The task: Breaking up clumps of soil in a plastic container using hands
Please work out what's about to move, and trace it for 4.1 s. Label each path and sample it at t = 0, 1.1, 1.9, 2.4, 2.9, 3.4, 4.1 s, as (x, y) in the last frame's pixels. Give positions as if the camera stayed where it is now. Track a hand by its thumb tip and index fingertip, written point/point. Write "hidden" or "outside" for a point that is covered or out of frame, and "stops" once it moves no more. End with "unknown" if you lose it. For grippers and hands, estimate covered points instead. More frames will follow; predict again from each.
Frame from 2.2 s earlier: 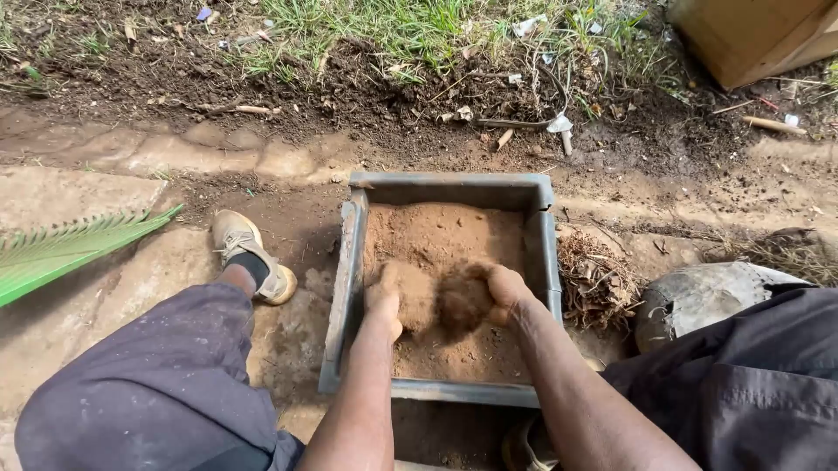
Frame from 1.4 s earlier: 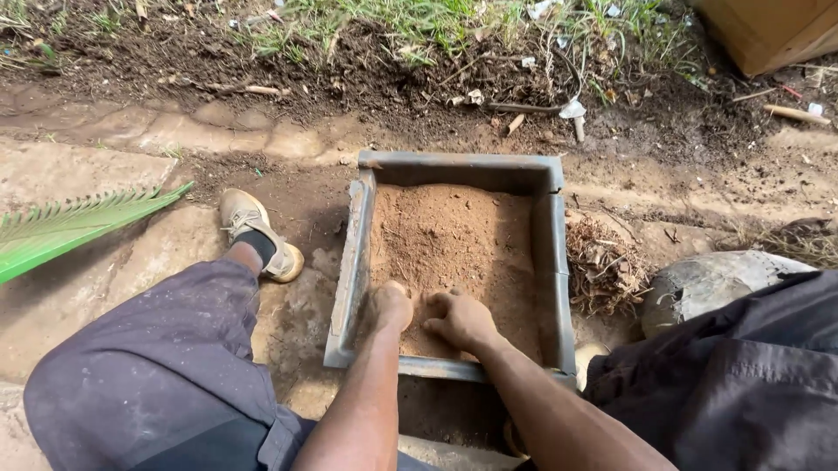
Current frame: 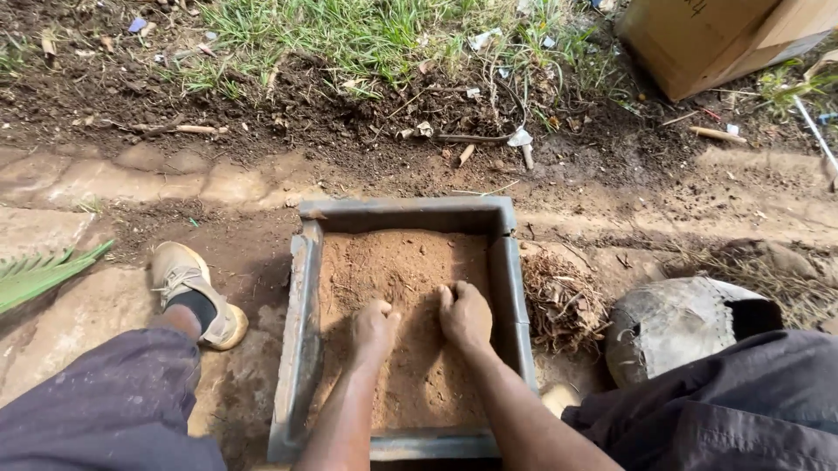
left hand: (400, 321)/(393, 316) (371, 350)/(378, 338) (363, 336)/(370, 309) (383, 336)/(362, 328) (374, 343)/(366, 336) (369, 342)/(370, 335) (370, 349)/(372, 338)
right hand: (441, 290)/(445, 298) (429, 337)/(433, 346) (417, 307)/(445, 283) (416, 318)/(425, 314) (430, 329)/(434, 351) (454, 325)/(458, 313) (465, 289)/(461, 283)

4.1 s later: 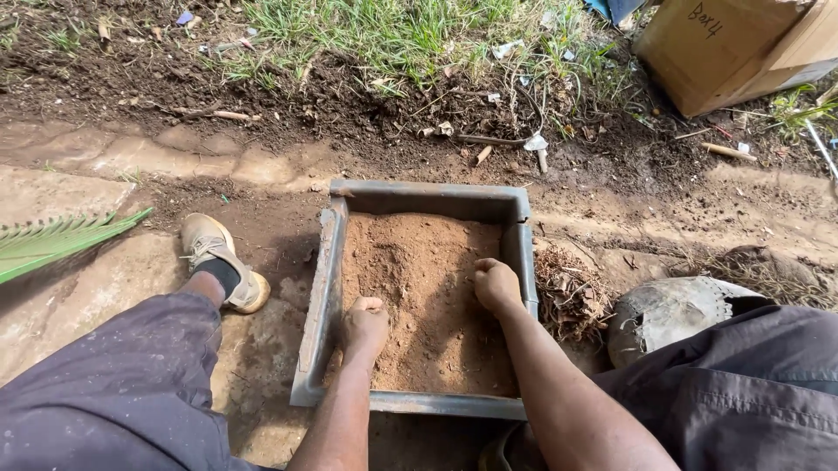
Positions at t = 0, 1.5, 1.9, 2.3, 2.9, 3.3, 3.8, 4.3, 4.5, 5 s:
reddish-brown soil: (424, 301) (420, 293) (422, 297) (415, 296) (421, 295) (434, 302) (423, 288) stops
left hand: (385, 317)/(388, 308) (389, 317)/(396, 319) (379, 334)/(369, 332) (377, 337)/(367, 341) (393, 314)/(377, 334) (415, 281)/(406, 306) (389, 263)/(359, 269) (398, 344)/(376, 322) (388, 343)/(368, 335) (383, 328)/(382, 308)
right hand: (479, 272)/(475, 267) (423, 319)/(430, 312) (448, 336)/(472, 346) (455, 332)/(470, 345) (453, 316)/(463, 334) (449, 292)/(443, 304) (460, 257)/(467, 262) (464, 310)/(470, 326) (456, 314)/(469, 331) (455, 331)/(461, 332)

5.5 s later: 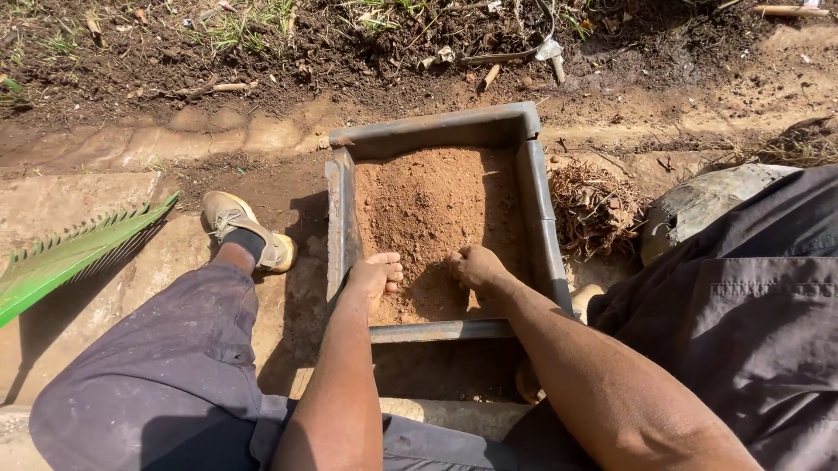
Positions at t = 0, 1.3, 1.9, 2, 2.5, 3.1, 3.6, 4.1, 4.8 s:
left hand: (396, 272)/(395, 257) (384, 303)/(380, 300) (391, 286)/(386, 289) (392, 290)/(387, 292) (386, 260)/(386, 263) (414, 313)/(392, 295) (412, 284)/(398, 297) (422, 262)/(416, 281) (378, 207)/(360, 217)
right hand: (454, 259)/(455, 273) (465, 281)/(464, 288) (458, 300)/(480, 295) (456, 297)/(468, 293) (461, 238)/(472, 260) (457, 285)/(489, 284) (463, 268)/(477, 282) (451, 248)/(467, 275) (450, 177)/(452, 181)

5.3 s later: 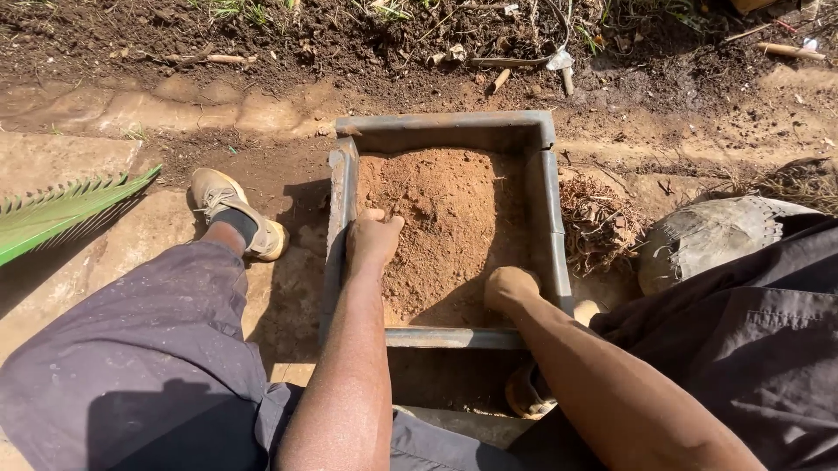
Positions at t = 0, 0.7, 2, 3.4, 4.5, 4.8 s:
reddish-brown soil: (440, 235) (442, 237) (442, 242) (441, 249) (439, 251) (450, 252)
left hand: (402, 225)/(385, 222) (380, 249)/(368, 248) (397, 259)/(393, 250) (395, 271)/(386, 257) (376, 243)/(378, 247) (395, 270)/(380, 265)
right hand: (491, 291)/(497, 293) (483, 238)/(491, 254) (482, 174)/(481, 170) (484, 267)/(491, 263) (487, 224)/(505, 211) (440, 261)/(456, 248)

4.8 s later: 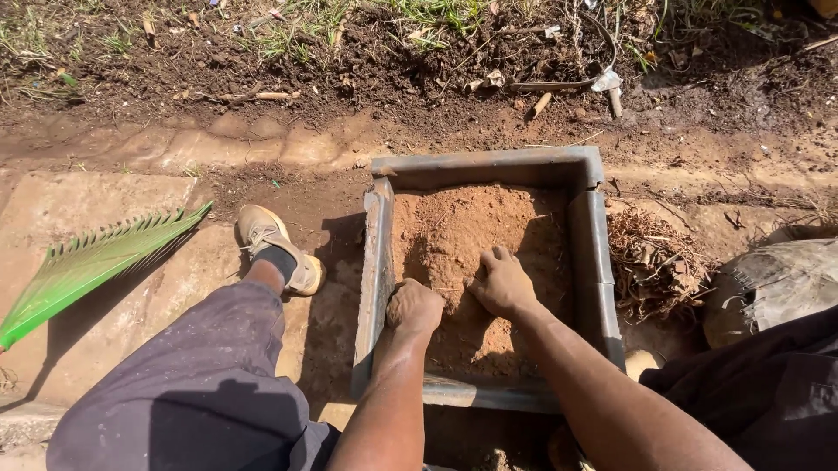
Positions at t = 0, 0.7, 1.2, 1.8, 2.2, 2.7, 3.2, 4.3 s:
reddish-brown soil: (479, 277) (476, 280) (465, 282) (481, 281) (472, 278) (457, 270) (472, 278) (468, 279)
left hand: (423, 296)/(408, 288) (435, 303)/(430, 308) (410, 251)/(414, 251) (441, 307)/(442, 276) (452, 315)/(434, 271) (500, 322)/(504, 295) (449, 318)/(447, 297) (430, 301)/(434, 294)
right hand: (468, 287)/(485, 275) (493, 229)/(514, 213) (421, 310)/(416, 274) (528, 299)/(519, 276) (485, 256)/(503, 250) (422, 249)/(411, 219) (491, 301)/(505, 274) (481, 288)/(495, 308)

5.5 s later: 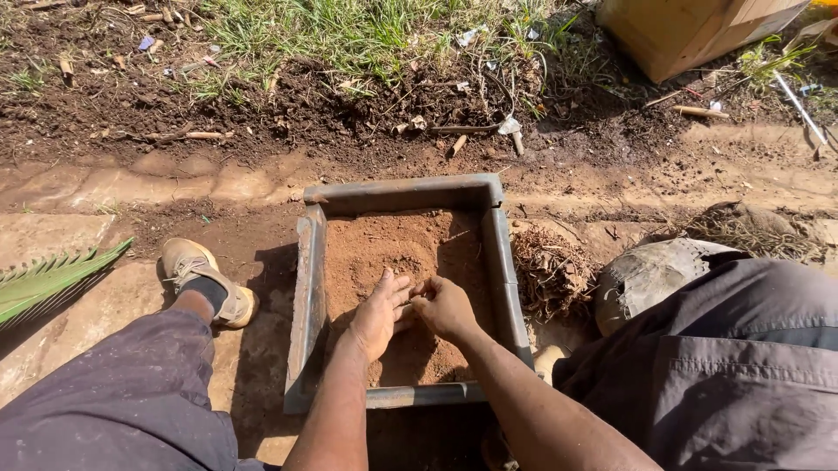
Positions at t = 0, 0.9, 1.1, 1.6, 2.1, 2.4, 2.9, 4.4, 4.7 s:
reddish-brown soil: (406, 293) (415, 290) (414, 286) (414, 288) (418, 291) (418, 280) stops
left hand: (383, 267)/(401, 277) (383, 312)/(388, 312) (385, 310)/(385, 309) (385, 309)/(383, 309) (377, 302)/(371, 319) (388, 333)/(379, 338) (402, 289)/(385, 285) (378, 305)/(380, 306) (390, 318)/(385, 318)
right hand: (413, 307)/(417, 298) (452, 306)/(456, 311) (453, 306)/(449, 303) (446, 286)/(449, 298) (448, 272)/(455, 301) (445, 311)/(474, 329) (423, 270)/(429, 265) (438, 336)/(443, 338) (429, 348)/(441, 349)

